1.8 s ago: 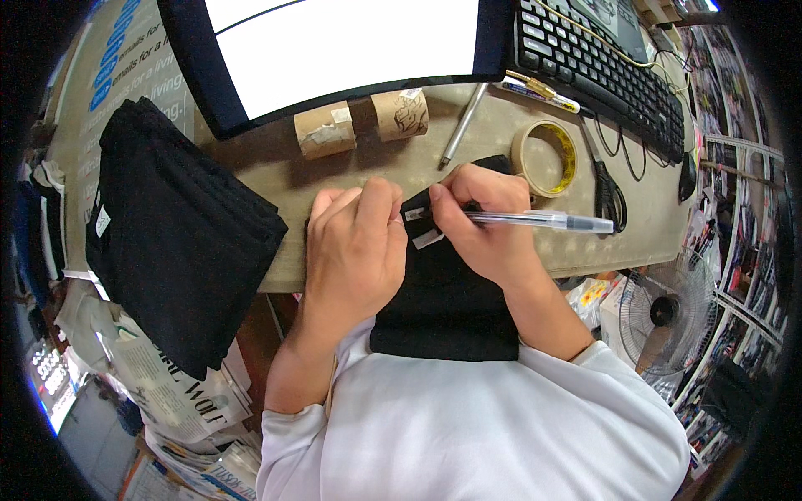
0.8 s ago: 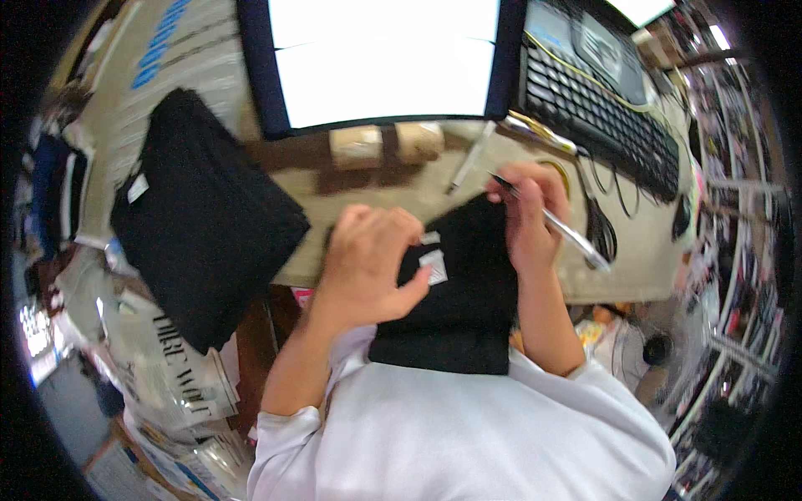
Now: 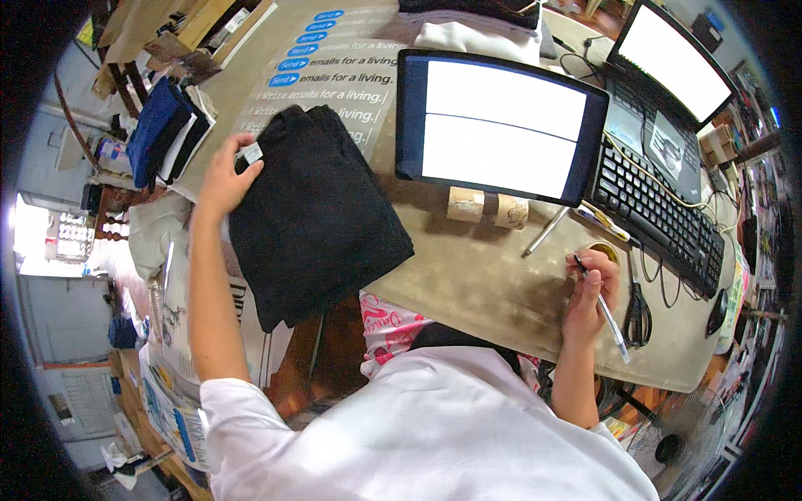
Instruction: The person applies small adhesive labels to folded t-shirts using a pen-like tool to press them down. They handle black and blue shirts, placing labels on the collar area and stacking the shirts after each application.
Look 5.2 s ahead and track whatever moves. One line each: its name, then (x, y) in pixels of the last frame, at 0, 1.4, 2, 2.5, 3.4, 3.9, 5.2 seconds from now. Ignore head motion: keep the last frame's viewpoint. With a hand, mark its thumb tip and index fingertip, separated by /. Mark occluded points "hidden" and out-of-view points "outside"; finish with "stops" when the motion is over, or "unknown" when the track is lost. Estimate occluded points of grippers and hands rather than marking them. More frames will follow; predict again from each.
clear ballpoint pen: (603, 307) hidden (549, 423) (601, 350) (610, 340) (606, 336) (581, 255)
folded black t-shirt: (313, 219) (351, 216) (317, 224) (333, 200) (316, 211) (321, 223) (306, 212)
left hand: (253, 159)/(246, 140) (313, 285)/(298, 226) (228, 267)/(220, 248) (339, 303)/(364, 244) (225, 275)/(224, 245) (243, 258)/(220, 209) (228, 221)/(207, 188)
right hand: (594, 272)/(584, 263) outside (538, 483)/outside (578, 376)/(550, 362) (581, 337)/(566, 308) (579, 327)/(564, 303) (586, 228)/(575, 196)

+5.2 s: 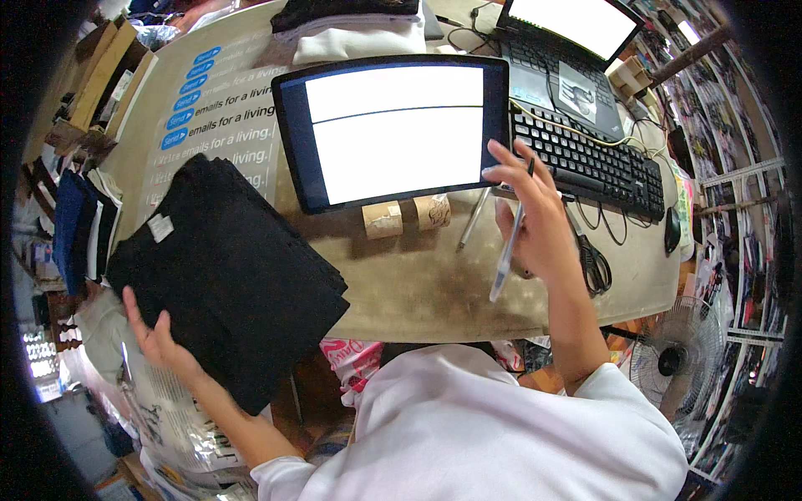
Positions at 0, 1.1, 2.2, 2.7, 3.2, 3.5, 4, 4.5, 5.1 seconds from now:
clear ballpoint pen: (514, 232) (463, 322) (460, 317) (458, 316) (501, 314) (571, 293) (567, 306) (566, 344) (601, 298)
folded blue t-shirt: (70, 228) (70, 228) (75, 218) (34, 247) (59, 340) (418, 308) (430, 313) (418, 307) (418, 307)
masking tape roll: (534, 238) (534, 238) (534, 238) (534, 238) (534, 238) (534, 238) (546, 244) (513, 296) (533, 286)
left hand: (158, 315)/(127, 287) (201, 274)/(196, 246) (76, 250)/(65, 231) (45, 255)/(36, 255) unknown
right hand: (511, 202)/(491, 176) (444, 313)/(429, 293) (444, 305)/(432, 286) (439, 306)/(429, 288) (468, 302)/(465, 282) (552, 263)/(552, 241) (550, 275)/(555, 266) (525, 331)/(534, 320) (598, 283)/(604, 274)

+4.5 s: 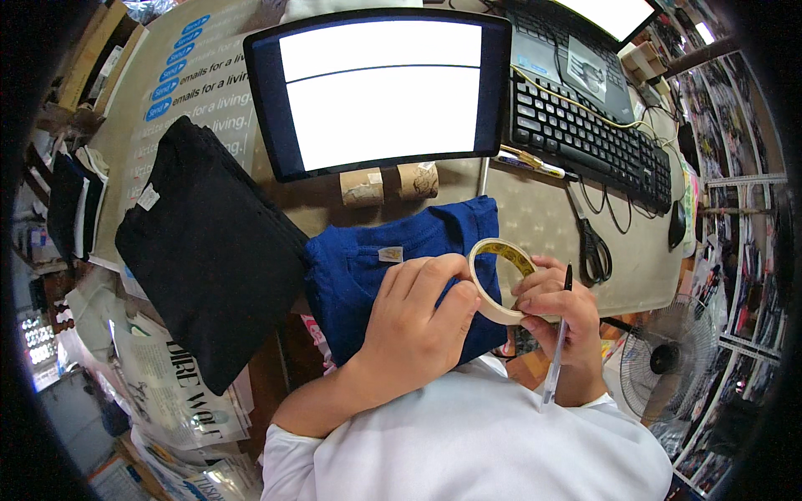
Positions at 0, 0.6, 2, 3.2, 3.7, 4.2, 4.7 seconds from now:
clear ballpoint pen: (559, 338) (599, 287) (543, 380) (437, 315) (438, 312) (445, 313) (446, 318)
folded blue t-shirt: (395, 282) (395, 282) (395, 282) (405, 292) (410, 297) (411, 294) (397, 297)
masking tape roll: (504, 281) (526, 271) (561, 218) (524, 227) stops
black-handled scissors: (589, 240) (588, 242) (516, 317) (590, 256) stops
left hand: (477, 306)/(467, 299) (501, 304)/(495, 302) (516, 242)/(515, 249) (380, 295)/(383, 287) (388, 240)/(383, 232) (392, 241)/(380, 225) outside
right hand: (515, 320)/(526, 309) (598, 271)/(604, 262) (500, 365)/(527, 356) (412, 307)/(411, 293) (415, 303)/(416, 294) (424, 303)/(429, 299) (425, 300)/(429, 295)

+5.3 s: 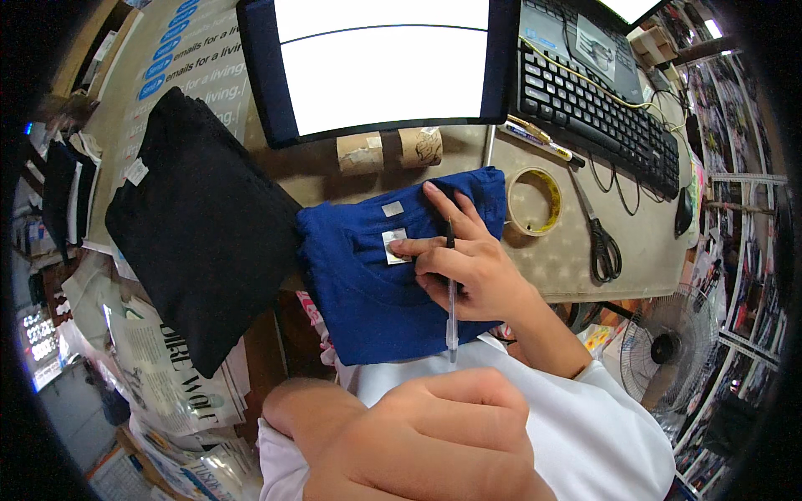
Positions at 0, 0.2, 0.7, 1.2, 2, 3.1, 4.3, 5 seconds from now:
clear ballpoint pen: (451, 292) (449, 293) (486, 290) (520, 230) (505, 237) (518, 262) (527, 256) (525, 260)
folded blue t-shirt: (399, 269) (396, 273) (413, 270) (430, 273) (439, 288) (439, 277) stops
small tape label: (392, 209) (392, 209) (393, 212) (407, 220) (434, 235) stops
left hand: outside (489, 381)/(505, 366) (390, 218)/(378, 200) (399, 242)/(384, 227) (429, 246)/(415, 234) (421, 237)/(413, 235) (428, 260)/(415, 236) (421, 238)/(414, 234)
right hand: (426, 277)/(432, 272) (426, 278)/(431, 273) (451, 267)/(461, 261) (499, 190)/(510, 183) (457, 216)/(457, 201) (444, 229)/(467, 247) (455, 223)/(475, 245) (455, 225)/(472, 246)

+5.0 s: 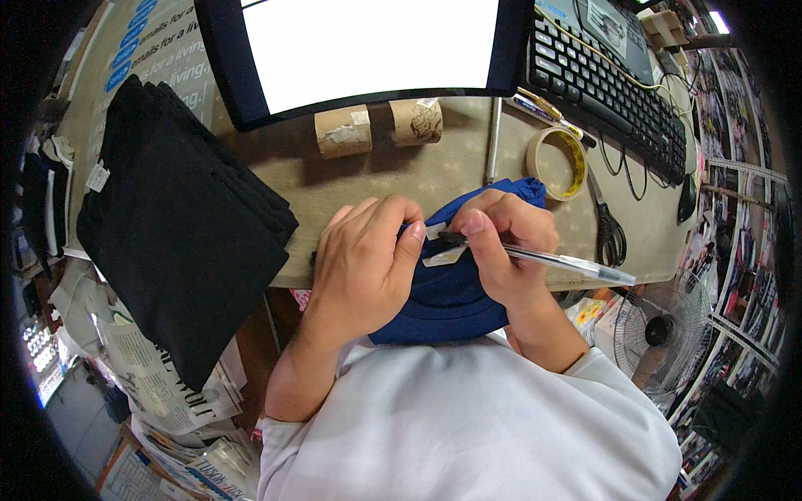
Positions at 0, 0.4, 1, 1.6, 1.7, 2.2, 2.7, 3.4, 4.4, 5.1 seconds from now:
clear ballpoint pen: (536, 256) (537, 261) (533, 259) (535, 261) (535, 261) (537, 258) (534, 258) (532, 260) (537, 254) (546, 237)
right hand: (458, 213)/(476, 237) (452, 221)/(478, 242) (453, 219)/(479, 242) (456, 218)/(481, 241) (456, 218)/(481, 241) (457, 215)/(482, 239) (454, 218)/(482, 240) (451, 220)/(480, 240) (459, 210)/(479, 236) (473, 199)/(488, 230)

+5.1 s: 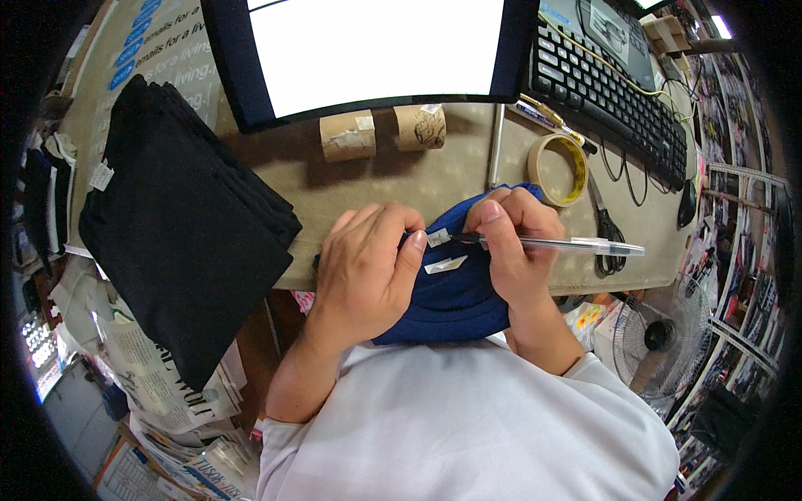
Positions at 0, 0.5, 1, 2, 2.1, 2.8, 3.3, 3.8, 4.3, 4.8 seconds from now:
clear ballpoint pen: (546, 243) (540, 241) (541, 254) (546, 253) (545, 253) (547, 251) (600, 204) (611, 193) (589, 194) (536, 209)
folded blue t-shirt: (446, 277) (448, 278) (447, 278) (450, 279) (449, 278) (451, 278) (458, 286) (107, 251) (132, 225) (101, 240)
small tape label: (437, 237) (437, 237) (437, 237) (437, 237) (437, 237) (437, 237) (440, 264) hidden (82, 183) (82, 183)
left hand: (419, 236)/(414, 230) (437, 264)/(426, 225) (440, 262)/(427, 229) (435, 260)/(426, 229) (435, 258)/(427, 228) (437, 261)/(425, 228) (440, 290)/(432, 260) unknown
right hand: (475, 205)/(489, 235) (480, 207)/(485, 226) (488, 213)/(489, 235) (466, 212)/(486, 237) (465, 212)/(484, 236) (467, 210)/(484, 236) (600, 171)/(588, 199) (607, 152)/(588, 179) (576, 160)/(560, 177) (512, 183)/(498, 167)

